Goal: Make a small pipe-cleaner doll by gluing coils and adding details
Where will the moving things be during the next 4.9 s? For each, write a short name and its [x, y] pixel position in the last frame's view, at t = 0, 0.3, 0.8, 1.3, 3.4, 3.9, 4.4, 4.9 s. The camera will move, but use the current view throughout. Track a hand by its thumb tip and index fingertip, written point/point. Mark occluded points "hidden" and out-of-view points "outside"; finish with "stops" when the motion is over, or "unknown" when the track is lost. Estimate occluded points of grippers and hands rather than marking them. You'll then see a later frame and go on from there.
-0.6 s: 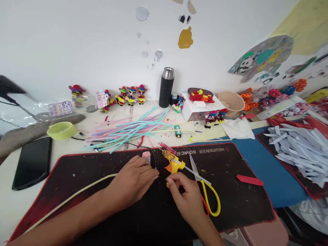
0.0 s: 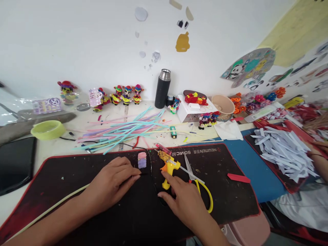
yellow hot glue gun: [170, 165] [169, 164] [183, 161] [204, 156] stops
red and yellow scissors: [192, 177] [192, 177] [192, 177] [192, 177] [176, 203] [170, 175] [171, 173] [169, 171]
short black pipe cleaner: [144, 175] [143, 176] [145, 179] [147, 182] [164, 191] [153, 163] [151, 150] [153, 151]
left hand: [137, 175]/[141, 175] [136, 178]/[140, 178] [138, 180]/[143, 180] [139, 182]/[145, 182] [166, 194]/[165, 201] [154, 165]/[152, 174] [149, 151]/[147, 161] [150, 153]/[147, 162]
right hand: [161, 192]/[161, 175] [163, 185]/[160, 179] [177, 173]/[175, 172] [196, 164]/[195, 163] [181, 239]/[179, 233] [168, 186]/[170, 190] [168, 185]/[168, 190] [171, 185]/[170, 188]

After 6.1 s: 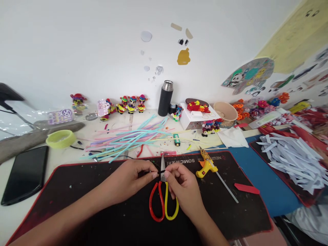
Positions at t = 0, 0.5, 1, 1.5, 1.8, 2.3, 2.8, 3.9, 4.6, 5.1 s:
short black pipe cleaner: [161, 172] [150, 145] [150, 142] [152, 142] [154, 143] [151, 142] [150, 140] [150, 143] [150, 139] [150, 140]
left hand: [158, 175]/[156, 181] [152, 147]/[153, 145] [155, 142]/[152, 145] [158, 143]/[155, 146] [160, 145]/[157, 146] [157, 145]/[151, 151] [157, 144]/[153, 146] [156, 146]/[150, 153] [157, 141]/[150, 147] [158, 142]/[150, 149]
right hand: [164, 170]/[165, 174] [157, 148]/[160, 152] [158, 144]/[159, 147] [160, 143]/[161, 145] [161, 142]/[162, 144] [155, 151]/[157, 152] [157, 143]/[159, 146] [154, 150]/[155, 152] [156, 143]/[158, 145] [157, 144]/[159, 146]

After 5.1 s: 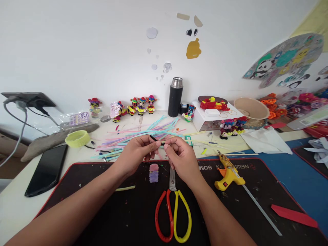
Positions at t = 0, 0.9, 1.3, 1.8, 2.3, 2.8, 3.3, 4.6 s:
short black pipe cleaner: [156, 139] [159, 141] [157, 140] [157, 141] [156, 139] [157, 139] [156, 142] [161, 147]
right hand: [163, 145]/[166, 147] [161, 153]/[162, 155] [164, 147]/[165, 149] stops

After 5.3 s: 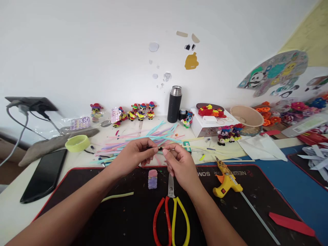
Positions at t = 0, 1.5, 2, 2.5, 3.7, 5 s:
short black pipe cleaner: [160, 149] [160, 153] [160, 151] [158, 150] [144, 138] [157, 148]
pink lighter: hidden hidden hidden hidden [170, 164] [159, 171]
left hand: [161, 148]/[156, 153] [161, 150]/[157, 155] [160, 151]/[156, 155] [159, 149]/[154, 153] [142, 137]/[140, 143] [156, 146]/[155, 151]
right hand: [163, 149]/[163, 152] [160, 153]/[162, 157] [165, 147]/[165, 151] [169, 148]/[169, 153] [174, 165]/[173, 166] [158, 163]/[164, 165]

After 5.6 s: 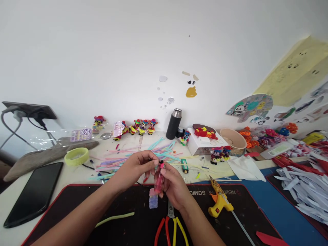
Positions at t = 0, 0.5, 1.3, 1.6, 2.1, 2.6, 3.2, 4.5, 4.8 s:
short black pipe cleaner: [161, 162] [162, 162] [163, 165] [164, 166] [164, 167] [165, 168] [166, 170] [164, 173] [164, 175]
pink lighter: [159, 179] [169, 178] [170, 179] [169, 178] stops
left hand: [163, 161]/[158, 166] [164, 162]/[157, 166] [163, 164]/[159, 168] [163, 166]/[159, 169] [164, 166]/[159, 170] [164, 168]/[161, 171] [166, 170]/[161, 174] [165, 173]/[160, 176] [165, 175]/[160, 179]
right hand: [160, 168]/[156, 170] [169, 168]/[165, 171] [170, 168]/[165, 179] [167, 169]/[164, 182] [166, 170]/[165, 185] [157, 175]/[163, 187] [158, 175]/[163, 187] stops

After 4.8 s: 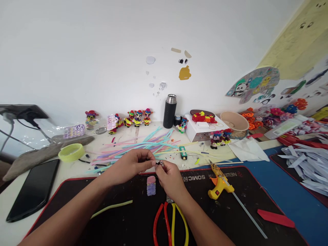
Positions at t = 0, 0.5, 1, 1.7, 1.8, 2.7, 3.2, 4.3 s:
pink lighter: [162, 165] [160, 167] [159, 167] [162, 162] [165, 160] stops
right hand: [154, 164]/[160, 173] [154, 167]/[160, 175] [153, 169]/[159, 176] [154, 160]/[161, 168] [158, 157]/[163, 165] stops

